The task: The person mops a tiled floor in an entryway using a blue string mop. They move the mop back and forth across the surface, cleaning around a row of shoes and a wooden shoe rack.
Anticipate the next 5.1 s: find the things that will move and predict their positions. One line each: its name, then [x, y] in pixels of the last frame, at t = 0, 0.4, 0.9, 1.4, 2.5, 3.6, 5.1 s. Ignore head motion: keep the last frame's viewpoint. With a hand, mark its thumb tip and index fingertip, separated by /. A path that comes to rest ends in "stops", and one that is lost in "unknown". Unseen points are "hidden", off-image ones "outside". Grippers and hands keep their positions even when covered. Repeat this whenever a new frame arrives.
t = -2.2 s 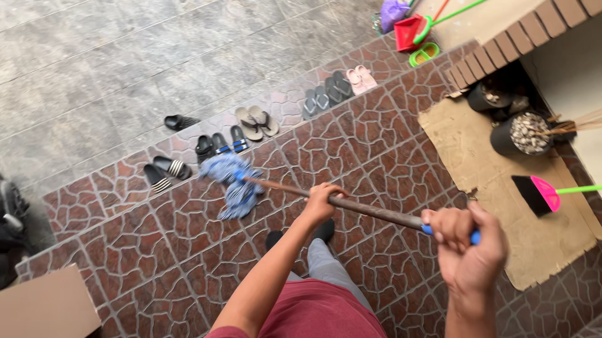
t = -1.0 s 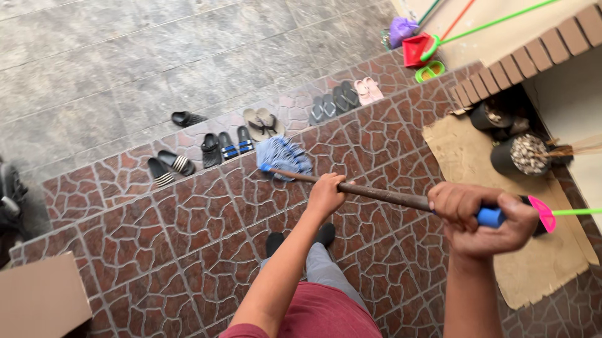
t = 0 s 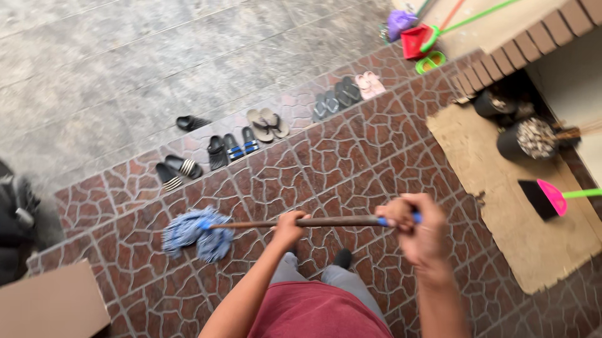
blue string mop with brown handle: [267, 223] [371, 167] [413, 161] [362, 226] [453, 202] [365, 240] [414, 218]
left hand: [310, 217]/[305, 219] [396, 187]/[391, 186] [429, 194]/[414, 189] [391, 230]/[389, 223] [468, 215]/[471, 212] [389, 234]/[388, 225] [439, 223]/[422, 224]
right hand: [413, 194]/[414, 220] [505, 234]/[498, 264] [520, 250]/[503, 260] [601, 232]/[548, 246] outside outside/[561, 261] outside

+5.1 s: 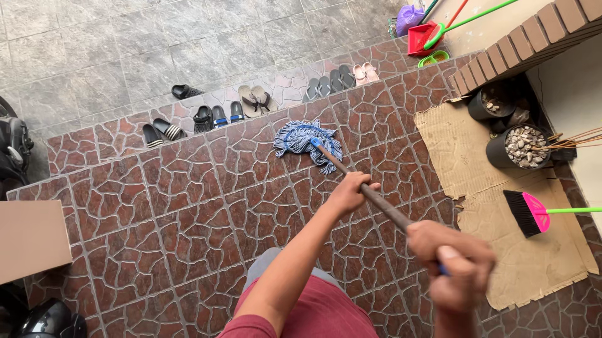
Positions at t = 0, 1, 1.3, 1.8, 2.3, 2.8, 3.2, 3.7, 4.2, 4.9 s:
blue string mop with brown handle: [340, 165] [249, 244] [313, 216] [356, 165] [308, 179] [180, 197] [200, 182] [294, 137] [303, 128] [181, 194]
left hand: [379, 187]/[365, 189] [292, 227]/[292, 227] [362, 217]/[362, 216] [378, 192]/[368, 188] [354, 207]/[354, 200] [234, 201]/[230, 198] [251, 190]/[252, 188] [335, 171]/[337, 171] [338, 165]/[327, 161] [237, 196]/[233, 199]
right hand: [449, 251]/[433, 265] [376, 197]/[380, 220] [529, 225]/[514, 264] [380, 259]/[379, 259] [469, 248]/[453, 272] [290, 169]/[287, 180] [322, 167]/[310, 184] [363, 212]/[340, 225] [364, 204]/[352, 225] [293, 145]/[281, 160]

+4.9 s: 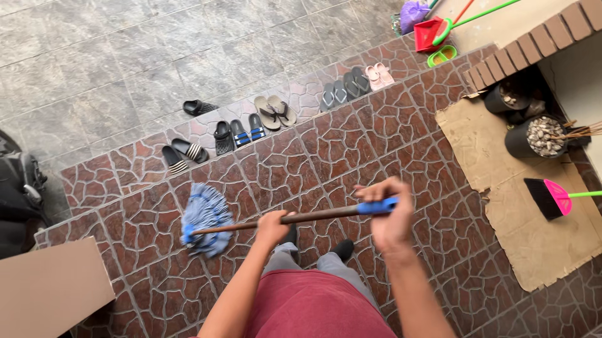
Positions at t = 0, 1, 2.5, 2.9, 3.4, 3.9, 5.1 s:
blue string mop with brown handle: [249, 225] [413, 166] [205, 280] [254, 257] [388, 192] [409, 184] [252, 206]
left hand: [292, 215]/[287, 218] [434, 189]/[430, 190] [250, 257]/[244, 258] [296, 234]/[298, 235] [413, 199]/[413, 199] [442, 197]/[428, 194] [291, 203]/[293, 201]
right hand: [396, 179]/[384, 196] [546, 263]/[523, 261] [327, 256]/[332, 277] [395, 259]/[391, 265] [528, 281]/[524, 307] outside [381, 197]/[386, 225]

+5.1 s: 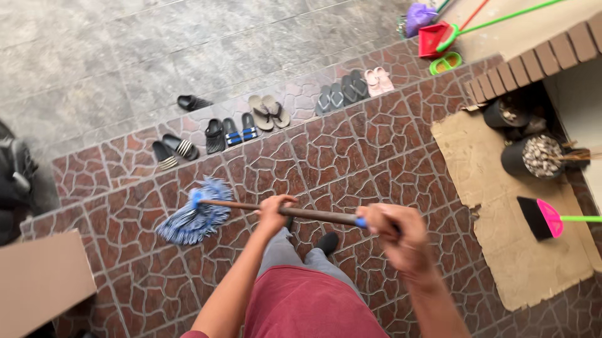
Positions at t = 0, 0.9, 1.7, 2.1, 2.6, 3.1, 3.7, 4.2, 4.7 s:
blue string mop with brown handle: [250, 207] [377, 141] [232, 212] [237, 202] [343, 139] [349, 136] [224, 187] [231, 188] [346, 141]
left hand: [292, 203]/[294, 200] [395, 174]/[385, 173] [284, 203]/[278, 208] [287, 198]/[282, 201] [371, 161]/[363, 161] [387, 163]/[375, 162] [275, 187]/[272, 185] [284, 184]/[277, 184] [378, 161]/[369, 162]
right hand: [390, 203]/[395, 233] [469, 231]/[457, 255] [397, 168]/[373, 195] [381, 188]/[382, 220] [409, 229]/[403, 234] [491, 230]/[476, 250] [395, 181]/[383, 209] [374, 205]/[379, 233] [442, 233]/[451, 251]

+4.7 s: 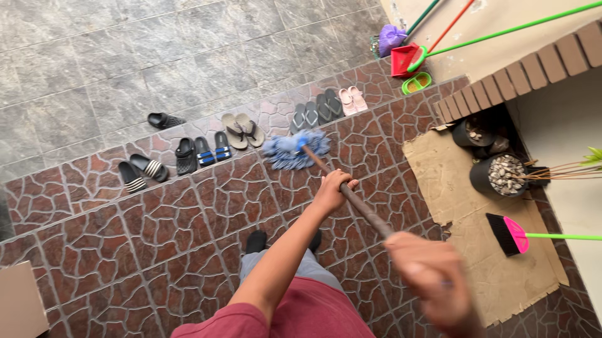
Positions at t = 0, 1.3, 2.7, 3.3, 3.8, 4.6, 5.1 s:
blue string mop with brown handle: [323, 166] [148, 265] [306, 222] [239, 250] [310, 238] [290, 233] [126, 268]
left hand: [357, 184]/[348, 184] [202, 248]/[199, 243] [356, 235]/[335, 234] [310, 237]/[292, 247] [360, 245]/[351, 243] [346, 234]/[334, 233] [197, 243]/[191, 235]
right hand: [414, 265]/[423, 283] [282, 223]/[265, 242] outside [551, 300]/[515, 328] outside outside [262, 288]/[262, 287]

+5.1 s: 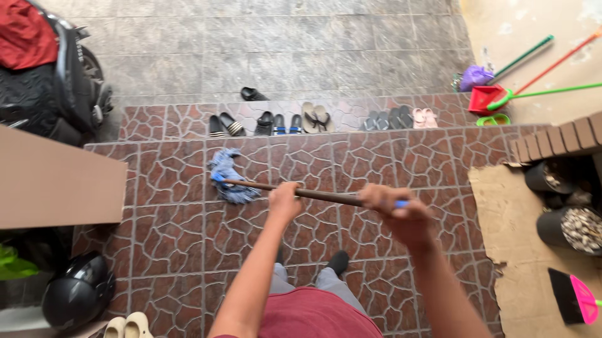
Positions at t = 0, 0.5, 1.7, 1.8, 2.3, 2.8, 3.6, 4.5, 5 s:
blue string mop with brown handle: [264, 187] [206, 177] [329, 155] [318, 153] [242, 145] [153, 150] [318, 124] [236, 148] [208, 138]
left hand: [300, 196]/[298, 188] [241, 197]/[233, 183] [385, 188]/[371, 193] [375, 181]/[363, 186] [294, 164]/[293, 162] [204, 168]/[199, 171] [347, 166]/[343, 164] [280, 170]/[280, 165] [258, 156]/[260, 156]
right hand: [402, 213]/[395, 217] [285, 218]/[282, 230] [460, 224]/[469, 228] [468, 216]/[472, 219] [375, 139]/[376, 151] [229, 145]/[222, 161] [292, 167]/[301, 172] [352, 125]/[344, 137] [306, 124]/[302, 136]

